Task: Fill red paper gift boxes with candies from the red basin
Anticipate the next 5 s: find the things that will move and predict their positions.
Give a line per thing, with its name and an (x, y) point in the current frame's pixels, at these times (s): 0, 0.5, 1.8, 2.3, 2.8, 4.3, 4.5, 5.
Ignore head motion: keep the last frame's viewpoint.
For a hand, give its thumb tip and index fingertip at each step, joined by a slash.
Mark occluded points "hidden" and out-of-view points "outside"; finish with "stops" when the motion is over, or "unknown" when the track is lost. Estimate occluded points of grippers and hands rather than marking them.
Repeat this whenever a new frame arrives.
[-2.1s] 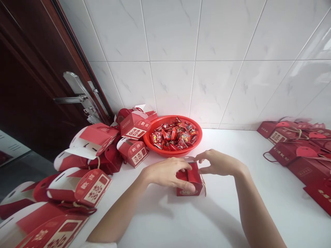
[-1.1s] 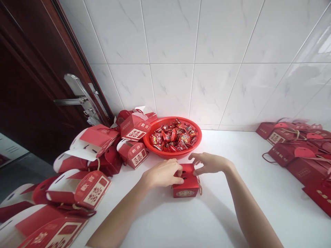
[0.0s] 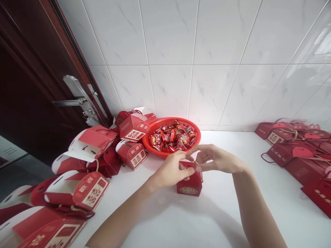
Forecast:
red gift box with tan cord: (189, 180) (196, 182) hidden (313, 210) (313, 210) (313, 210) (313, 210) hidden
left hand: (196, 170)/(196, 162) (199, 181)/(198, 143) (178, 143)/(176, 141) (169, 139)/(168, 137) (176, 150)/(177, 152) (168, 135)/(165, 129) (162, 130)/(166, 129) (169, 138)/(167, 130)
right hand: (194, 170)/(188, 160) (193, 164)/(194, 168) unknown

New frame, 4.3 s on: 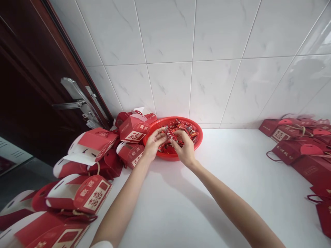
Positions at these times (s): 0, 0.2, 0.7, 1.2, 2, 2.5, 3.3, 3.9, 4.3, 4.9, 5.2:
red gift box with dark red cord: (94, 145) (94, 145) (94, 145) (94, 145) (94, 145) (94, 145) (94, 145) (92, 145) (117, 138) (182, 171) (189, 181)
red and white wrapped candy: (170, 136) (169, 134) (172, 136) (172, 138) (170, 137) (172, 138) (174, 146) stops
left hand: (168, 136)/(166, 129) (163, 130)/(166, 130) (169, 138)/(167, 130) (172, 139)/(171, 133) (173, 141)/(175, 137) (174, 142)/(175, 138) (116, 124)/(115, 118) (96, 142)/(95, 138) (102, 149)/(84, 123) (179, 180)/(185, 186) (198, 212)/(196, 213)
right hand: (172, 139)/(172, 135) (176, 138)/(171, 139) (176, 135)/(178, 130) (174, 138)/(176, 133) (173, 137)/(179, 143) (173, 137)/(178, 143) (175, 137)/(176, 132) (176, 139)/(176, 135) (180, 132)/(180, 130) (185, 165)/(182, 158) (197, 166)/(185, 166)

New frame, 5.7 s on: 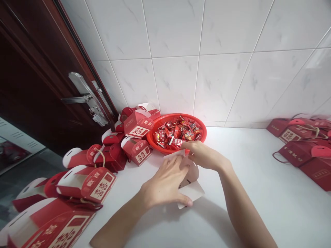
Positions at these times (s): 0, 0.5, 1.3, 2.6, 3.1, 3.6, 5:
red gift box with dark red cord: (187, 180) (189, 178) (180, 174) stops
red and white wrapped candy: (176, 143) (176, 143) (176, 143) (176, 143) (178, 133) hidden hidden
left hand: (195, 205)/(195, 173) (200, 189)/(196, 164) (165, 137)/(166, 132) (176, 126)/(177, 126) (179, 132)/(179, 133) (173, 133)/(175, 133) (176, 131)/(176, 129)
right hand: (195, 156)/(189, 158) (194, 159)/(185, 160) (188, 142)/(183, 143) (188, 127)/(191, 123) (185, 130)/(186, 128) (190, 127)/(192, 127) (187, 131)/(190, 130)

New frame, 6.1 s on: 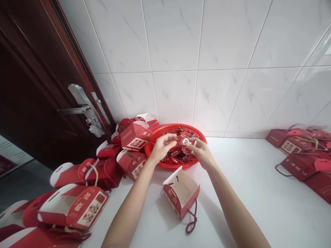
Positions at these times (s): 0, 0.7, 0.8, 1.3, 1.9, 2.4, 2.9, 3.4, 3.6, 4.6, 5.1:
left hand: (176, 142)/(177, 137) (172, 158)/(177, 152) (173, 159)/(176, 156) (173, 147)/(176, 147) (170, 141)/(173, 139) (164, 154)/(164, 147) (167, 151)/(168, 138) (171, 141)/(171, 132) (172, 141)/(172, 132) (164, 162)/(168, 154) (163, 164)/(168, 156)
right hand: (185, 143)/(186, 141) (188, 141)/(190, 139) (188, 142)/(189, 140) (188, 142)/(189, 140) (188, 142)/(190, 140) (188, 140)/(189, 140) (190, 139)/(190, 141) (192, 136)/(189, 138) stops

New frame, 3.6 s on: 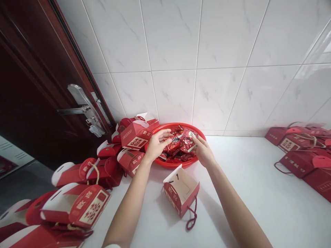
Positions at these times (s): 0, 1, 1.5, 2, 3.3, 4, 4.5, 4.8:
red gift box with dark red cord: (182, 191) (182, 191) (182, 191) (182, 191) (182, 191) (182, 192) (182, 199) (182, 198)
handful of red wrapped candies: (188, 143) (188, 142) (188, 142) (188, 142) (188, 142) (197, 138) (187, 172) (180, 184)
left hand: (172, 139)/(171, 131) (164, 161)/(168, 153) (163, 162)/(168, 155) (166, 151)/(169, 144) (170, 159)/(174, 149) (178, 168)/(179, 170) (172, 197)/(175, 179) (171, 201)/(175, 179)
right hand: (191, 135)/(189, 137) (192, 135)/(191, 137) (191, 135)/(190, 137) (191, 136)/(189, 136) (191, 136)/(189, 136) (199, 132)/(195, 133) (188, 166)/(200, 169) (181, 179)/(192, 178)

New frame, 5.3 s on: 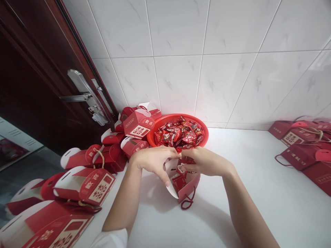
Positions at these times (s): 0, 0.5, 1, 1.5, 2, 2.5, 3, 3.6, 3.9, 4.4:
red gift box with dark red cord: (184, 184) (184, 184) (184, 184) (182, 184) (185, 181) (187, 181) (190, 182) (186, 178) (186, 179) (189, 183)
handful of red wrapped candies: (182, 176) (182, 178) (181, 180) (178, 183) (183, 183) (183, 183) (183, 183) (183, 183) hidden hidden
left hand: (169, 188)/(181, 162) (170, 189)/(181, 165) (170, 189)/(181, 167) (173, 191)/(186, 166) (172, 189)/(185, 159) (182, 176)/(193, 163) (184, 197)/(185, 192) (178, 171)/(183, 162) (176, 174)/(173, 168) (183, 195)/(186, 179)
right hand: (184, 167)/(183, 168) (186, 169)/(185, 171) (187, 170)/(179, 176) (179, 180)/(184, 187) unknown

